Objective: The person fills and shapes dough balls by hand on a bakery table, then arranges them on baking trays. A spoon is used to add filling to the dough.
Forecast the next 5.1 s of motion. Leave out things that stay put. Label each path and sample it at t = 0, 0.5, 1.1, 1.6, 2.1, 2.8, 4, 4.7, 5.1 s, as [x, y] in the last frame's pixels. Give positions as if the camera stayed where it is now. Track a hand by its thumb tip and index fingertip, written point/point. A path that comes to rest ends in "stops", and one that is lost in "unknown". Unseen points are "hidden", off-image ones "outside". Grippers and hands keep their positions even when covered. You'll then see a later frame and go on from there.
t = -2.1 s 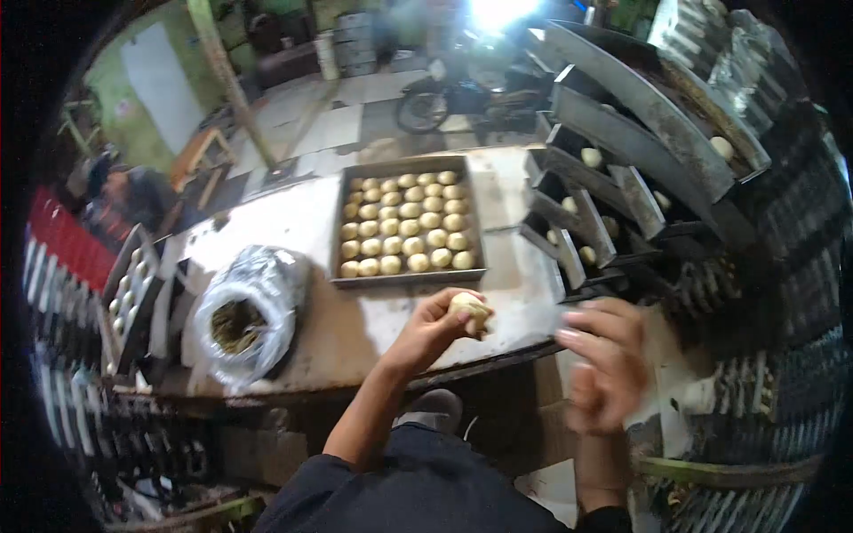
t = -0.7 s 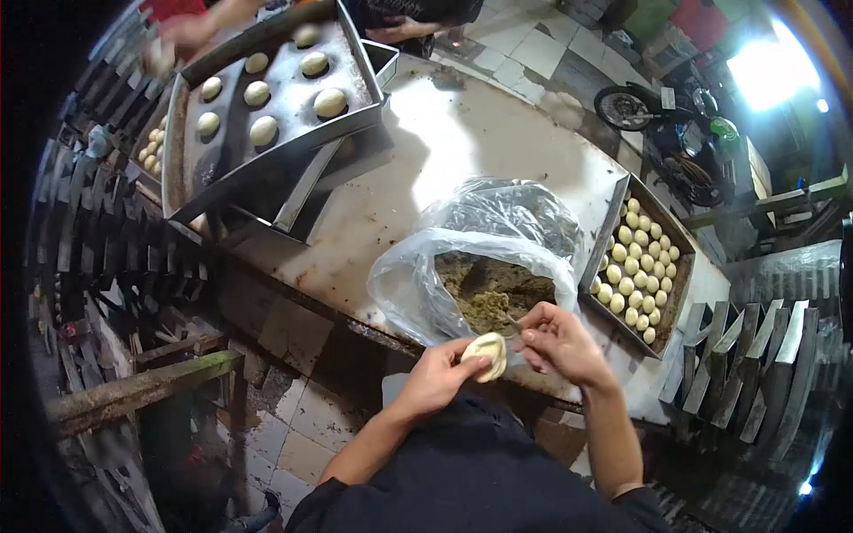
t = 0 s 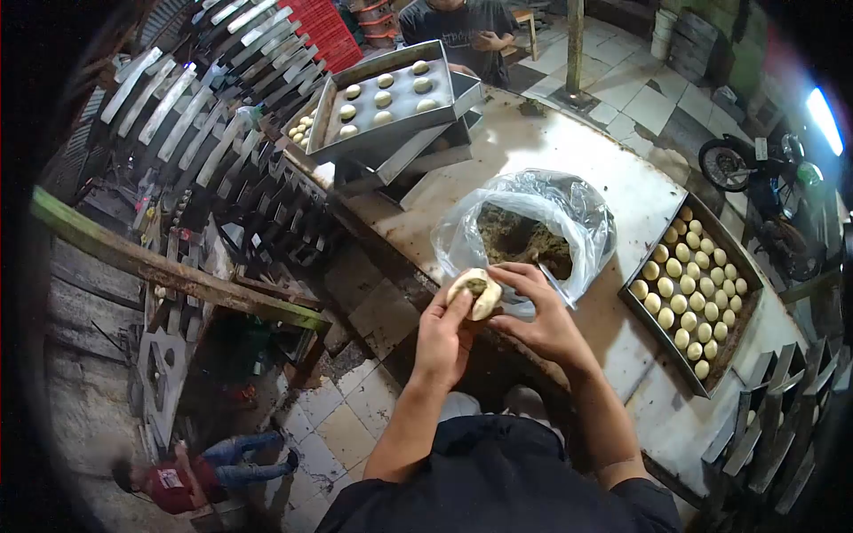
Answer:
metal spoon: [556, 285] [556, 285] hidden hidden hidden hidden [512, 233] [513, 237] [540, 256]
pale dough ball: [475, 293] [420, 411] [568, 520] [643, 528] [701, 468] hidden hidden hidden hidden
pale dough ball: [694, 350] [694, 350] [694, 350] [694, 350] [694, 350] [710, 346] [429, 249] [516, 263] [460, 253]
left hand: [461, 289]/[475, 273] [377, 428]/[386, 409] outside outside [741, 452]/[753, 419] [715, 333]/[714, 335] [430, 252]/[439, 248] [516, 262]/[524, 265] [435, 253]/[460, 241]
right hand: [496, 316]/[494, 273] [405, 454]/[400, 440] outside outside [725, 480]/[724, 466] unknown

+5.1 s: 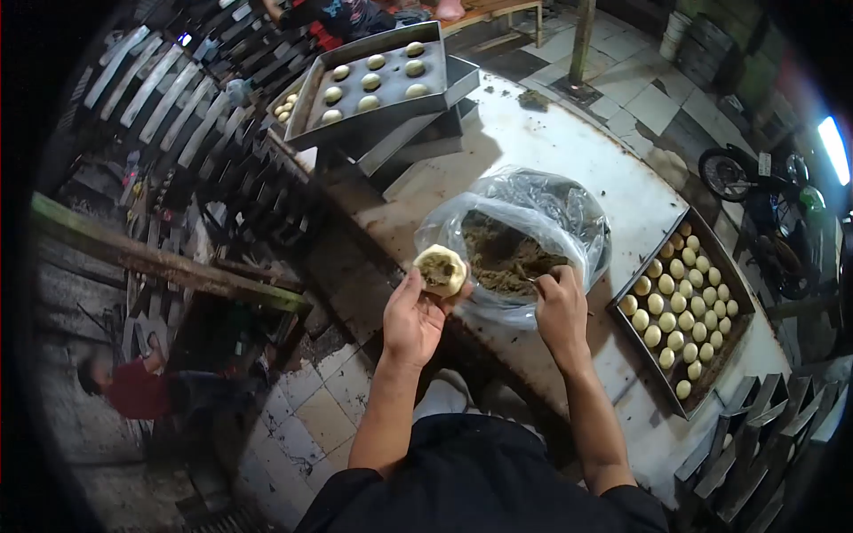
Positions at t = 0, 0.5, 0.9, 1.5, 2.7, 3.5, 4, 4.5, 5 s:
metal spoon: [528, 278] [473, 368] [404, 463] hidden hidden hidden [524, 273] [515, 274] [503, 275]
pale dough ball: [440, 270] [385, 406] [409, 492] outside hidden hidden hidden hidden hidden
pale dough ball: [682, 389] [682, 389] [682, 389] [682, 389] [676, 381] [609, 463] [443, 303] [458, 273] [498, 282]
left hand: [412, 269]/[441, 255] [369, 422]/[375, 399] [386, 514]/[389, 496] outside [679, 394]/[683, 368] [614, 476]/[612, 475] [437, 287]/[447, 293] [452, 262]/[461, 270] [475, 271]/[498, 272]
right hand: [540, 288]/[539, 276] [379, 433]/[378, 411] [401, 510]/[410, 500] outside unknown

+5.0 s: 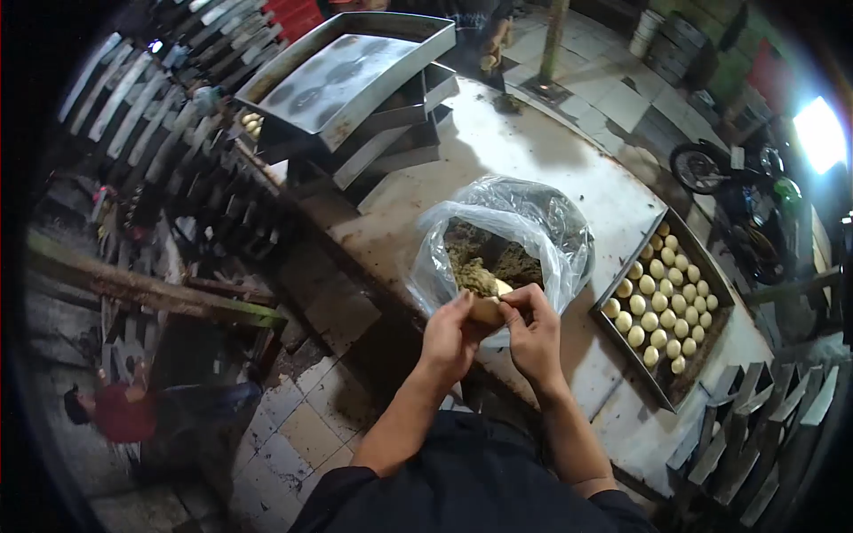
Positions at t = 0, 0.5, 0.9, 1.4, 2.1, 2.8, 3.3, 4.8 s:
metal spoon: [494, 296] [469, 381] [440, 464] hidden hidden hidden hidden [489, 273]
pale dough ball: [485, 298] [423, 372] [370, 465] outside outside hidden hidden hidden
pale dough ball: [677, 365] [677, 365] [677, 365] [677, 365] [677, 365] [682, 364] [673, 361] [474, 331]
left hand: [462, 290]/[486, 289] [409, 366]/[423, 351] [357, 457]/[372, 443] outside outside [700, 396]/[704, 376] [692, 383]/[695, 370] [464, 324]/[475, 315]
right hand: [506, 305]/[509, 304] [465, 401]/[456, 356] [381, 492]/[367, 479] outside outside unknown

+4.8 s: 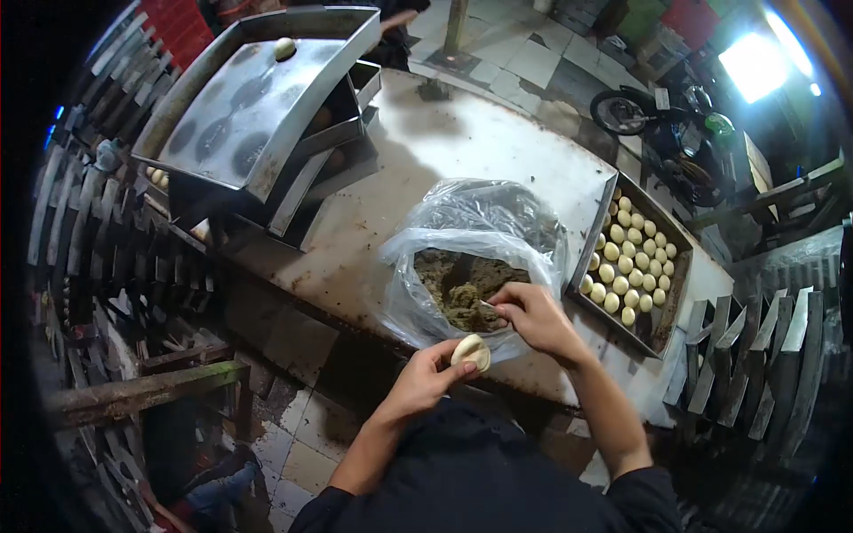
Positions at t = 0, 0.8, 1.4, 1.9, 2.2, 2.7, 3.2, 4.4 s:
metal spoon: [488, 306] [497, 440] outside hidden hidden hidden hidden [578, 377]
pale dough ball: [471, 353] [471, 394] outside [609, 529] [642, 511] [732, 490] hidden hidden
pale dough ball: [632, 297] [632, 297] [632, 297] [632, 297] [632, 297] [632, 297] [639, 300] [508, 389]
left hand: [476, 364]/[478, 347] [505, 451]/[485, 407] outside outside [660, 519]/[651, 516] [696, 484]/[697, 480] [669, 320]/[664, 300] [532, 425]/[541, 407]
right hand: [496, 310]/[492, 307] [529, 427]/[514, 393] outside outside [657, 520]/[659, 516] [692, 484]/[692, 476] unknown

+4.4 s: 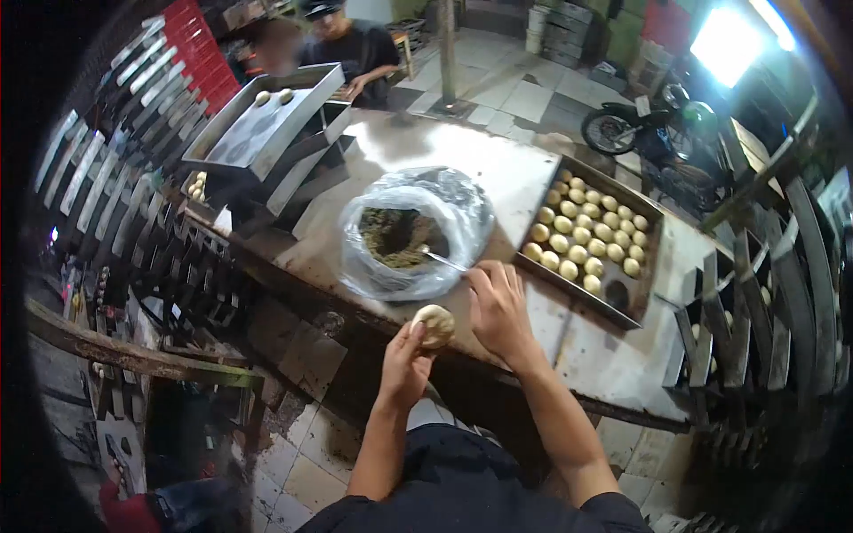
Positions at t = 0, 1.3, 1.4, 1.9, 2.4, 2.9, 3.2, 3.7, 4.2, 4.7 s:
metal spoon: [444, 260] [426, 256] [419, 252] [438, 254] stops
pale dough ball: [432, 325] [352, 283] [357, 294] [365, 412] [386, 504] [637, 506] [714, 488] hidden hidden hidden
pale dough ball: [593, 266] [593, 266] [593, 266] [593, 266] [593, 266] [593, 266] [593, 266] [593, 266] [590, 261] [584, 351]
left hand: [419, 322]/[435, 314] [320, 273]/[343, 258] [327, 283]/[348, 269] [336, 427]/[341, 404] outside/[370, 523] [653, 521]/[647, 518] [700, 510]/[703, 497] [782, 415]/[786, 390] [618, 275]/[606, 258] [598, 334]/[603, 334]
right hand: [476, 294]/[473, 275] [435, 249]/[432, 247] [420, 268]/[412, 253] [369, 458]/[353, 435] outside [655, 523]/[656, 518] [713, 508]/[722, 490] unknown

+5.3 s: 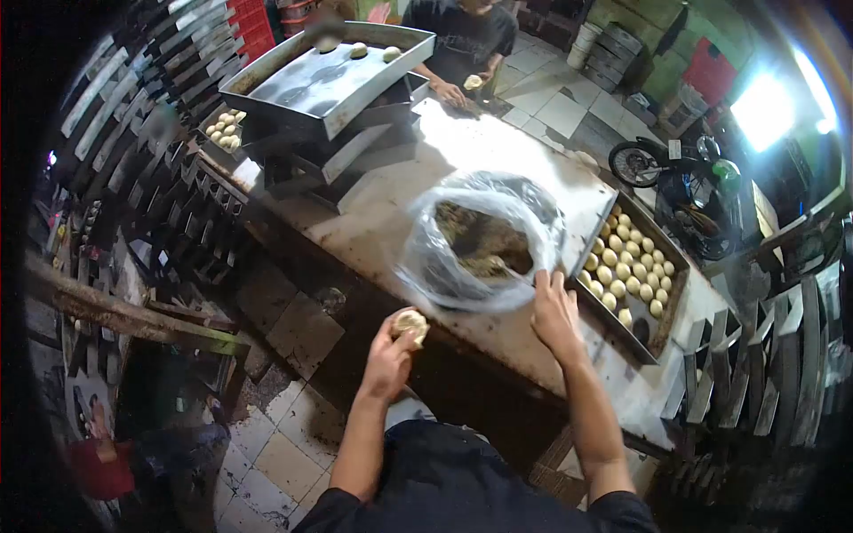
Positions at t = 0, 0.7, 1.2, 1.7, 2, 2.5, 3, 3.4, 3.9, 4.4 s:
metal spoon: [520, 276] [483, 256] [497, 269] [531, 281] [531, 281] [531, 281] hidden hidden hidden hidden
pale dough ball: [409, 326] [445, 295] [464, 254] [435, 368] [413, 456] [564, 525] [651, 515] [749, 461] [836, 366] [829, 356]
pale dough ball: [624, 317] [624, 317] [624, 317] [624, 317] [624, 317] [624, 317] [624, 317] [624, 317] [624, 316] [651, 315]
left hand: [412, 327]/[414, 311] [443, 282]/[449, 280] [452, 235]/[471, 231] [443, 402]/[433, 363] [392, 505]/[392, 472] outside [684, 515]/[671, 519] [701, 485]/[715, 471] [645, 333]/[639, 311] [676, 324]/[670, 308]
right hand: [546, 301]/[542, 282] [502, 250]/[495, 242] [526, 270]/[531, 270] [464, 399]/[447, 364] [411, 495]/[414, 472] outside [670, 523]/[674, 521] [697, 486]/[690, 474] unknown

